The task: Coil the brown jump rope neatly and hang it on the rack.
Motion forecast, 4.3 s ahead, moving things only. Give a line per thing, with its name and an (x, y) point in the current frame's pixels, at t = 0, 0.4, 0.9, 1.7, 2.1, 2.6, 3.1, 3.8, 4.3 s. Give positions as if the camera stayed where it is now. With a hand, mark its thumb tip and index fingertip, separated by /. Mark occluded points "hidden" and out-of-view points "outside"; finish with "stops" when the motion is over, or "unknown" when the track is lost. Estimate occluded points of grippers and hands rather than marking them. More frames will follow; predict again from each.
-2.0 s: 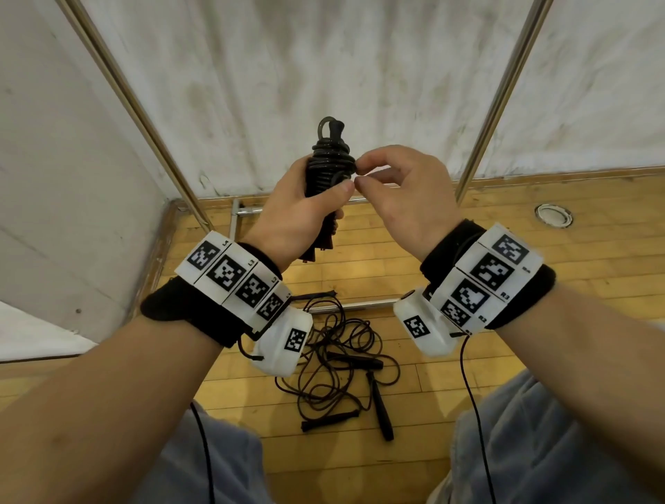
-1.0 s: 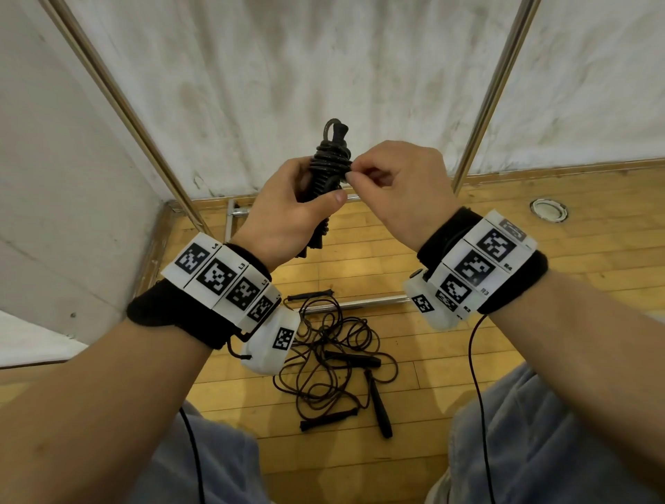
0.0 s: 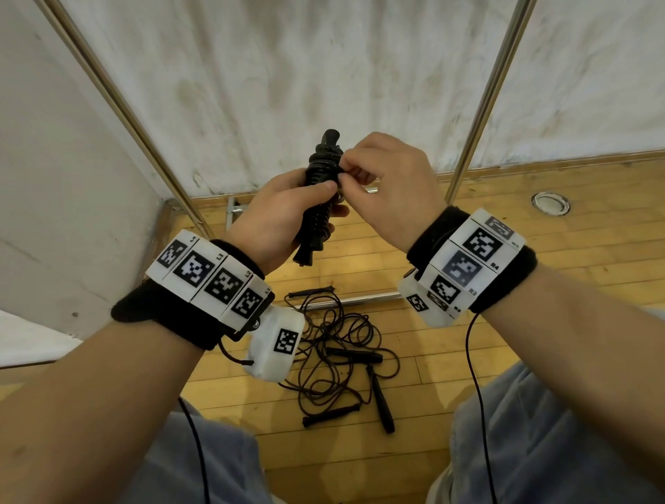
coiled dark jump rope bundle: (320, 185) (319, 178) (319, 180) (326, 163) (326, 172) (324, 166) (318, 162) (300, 161) (300, 176)
left hand: (331, 189)/(344, 179) (339, 198)/(338, 176) (337, 203)/(339, 177) (338, 163)/(345, 174) (310, 141)/(326, 169) (311, 160)/(324, 157) (330, 161)/(322, 133) (323, 157)/(311, 159) (337, 173)/(323, 173)
right hand: (343, 170)/(339, 171) (342, 171)/(339, 174) (338, 178)/(337, 182) (341, 185)/(348, 176) (334, 182)/(343, 181) (336, 185)/(332, 181) (336, 171)/(333, 183) (348, 161)/(341, 195) (339, 178)/(332, 205)

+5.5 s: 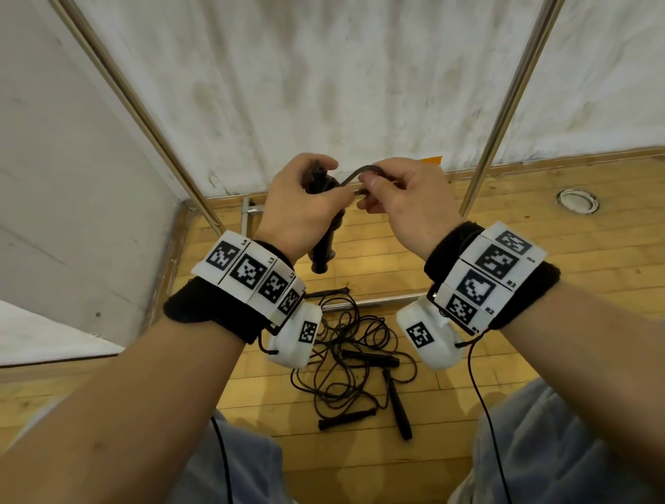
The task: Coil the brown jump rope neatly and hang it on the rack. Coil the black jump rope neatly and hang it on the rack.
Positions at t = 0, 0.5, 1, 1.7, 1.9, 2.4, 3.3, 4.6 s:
coiled dark jump rope bundle: (324, 197) (358, 183) outside outside outside outside outside hidden
brown jump rope with black handles: (339, 363) (339, 363) (339, 363) (339, 363) (339, 363) (339, 363) (339, 363) (341, 339)
left hand: (348, 192)/(340, 168) (354, 102)/(351, 96) unknown
right hand: (367, 173)/(354, 178) (368, 102)/(367, 100) unknown

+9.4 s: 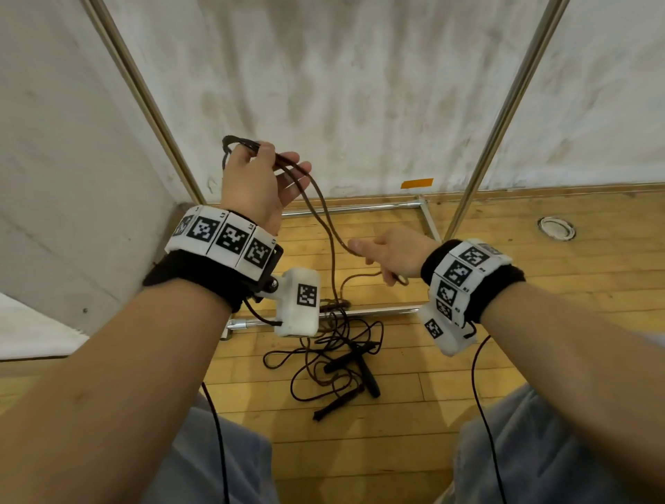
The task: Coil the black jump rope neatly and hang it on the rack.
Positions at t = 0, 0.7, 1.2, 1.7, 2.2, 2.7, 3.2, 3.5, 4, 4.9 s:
brown jump rope with black handles: (324, 218) (324, 226) (362, 239) (357, 232) (337, 226) (380, 228) (350, 219) (344, 197) (382, 222) (300, 193)
left hand: (262, 145)/(272, 146) (240, 129)/(252, 129) (358, 258)/(365, 250) (367, 227)/(373, 239) (303, 144)/(312, 163) (379, 254)/(382, 257) (329, 165)/(335, 184) (299, 145)/(312, 168) (388, 241)/(393, 242) (276, 157)/(285, 159)
right hand: (347, 237)/(374, 277) (326, 285)/(351, 311) (372, 182)/(367, 196) (389, 170)/(369, 189) (336, 244)/(339, 272) (389, 154)/(383, 160) (326, 233)/(328, 247) (345, 210)/(347, 241) (389, 162)/(374, 189) (357, 235)/(369, 272)

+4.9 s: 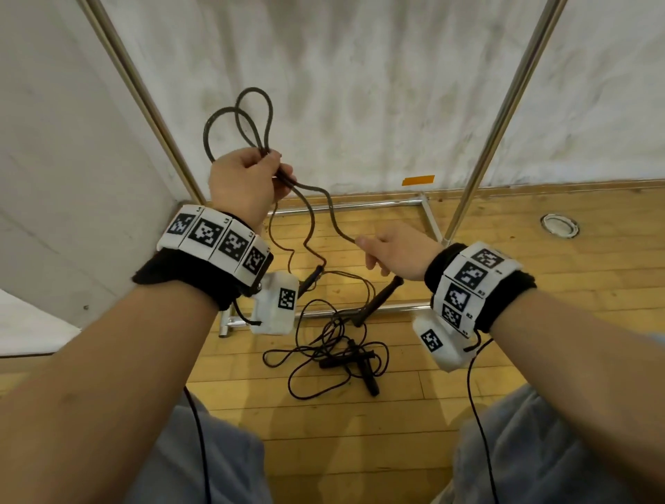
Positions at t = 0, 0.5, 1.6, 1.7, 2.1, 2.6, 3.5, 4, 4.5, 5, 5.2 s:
brown jump rope with black handles: (296, 189) (322, 195) (359, 205) (372, 212) (381, 224) (383, 235) (337, 232) (359, 199) (335, 152) (299, 130) (281, 129)
left hand: (272, 153)/(281, 155) (318, 170)/(328, 170) (304, 151)/(311, 157) (342, 193)/(352, 190) (393, 262)/(395, 267) (375, 269)/(378, 283) (342, 251)/(334, 251) (352, 228)/(347, 202) (330, 175)/(335, 177) (317, 150)/(314, 161) (296, 145)/(301, 153)
right hand: (354, 232)/(367, 269) (360, 174)/(337, 199) (338, 208)/(334, 234) (368, 176)/(354, 201) (391, 143)/(378, 158) (448, 133)/(435, 149) (351, 206)/(351, 217) (395, 158)/(388, 173) (384, 152)/(365, 181) (366, 179)/(356, 196) (351, 181)/(345, 205)

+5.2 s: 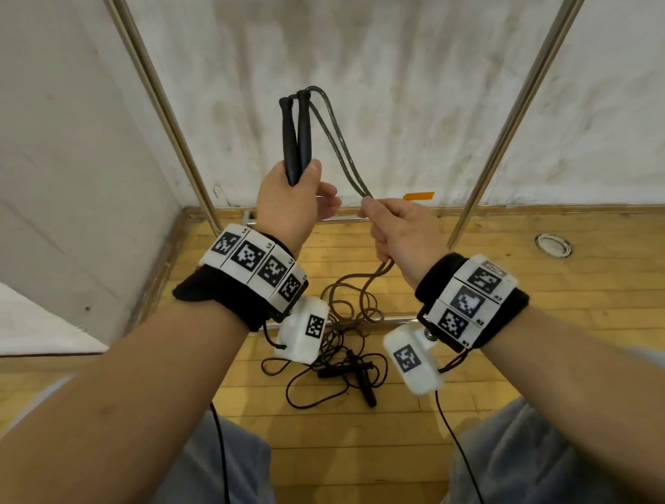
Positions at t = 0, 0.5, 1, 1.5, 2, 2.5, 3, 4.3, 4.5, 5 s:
brown jump rope with black handles: (301, 146) (319, 171) (285, 146) (265, 155) (344, 221) (376, 236) (326, 173) (324, 189) (321, 193) (351, 232)
left hand: (314, 160)/(318, 167) (319, 171)/(338, 178) (299, 152)/(309, 156) (269, 170)/(268, 169) (352, 236)/(329, 253) (351, 261)/(363, 264) (331, 194)/(332, 186) (319, 199)/(315, 205) (314, 200)/(309, 215) (358, 256)/(341, 250)
right hand: (364, 196)/(358, 218) (330, 238)/(326, 269) (335, 265)/(331, 278) (338, 244)/(368, 268) (385, 192)/(395, 215) (393, 178)/(398, 210) (366, 206)/(365, 226) (340, 229)/(367, 264) (328, 240)/(359, 270) (351, 223)/(359, 257)

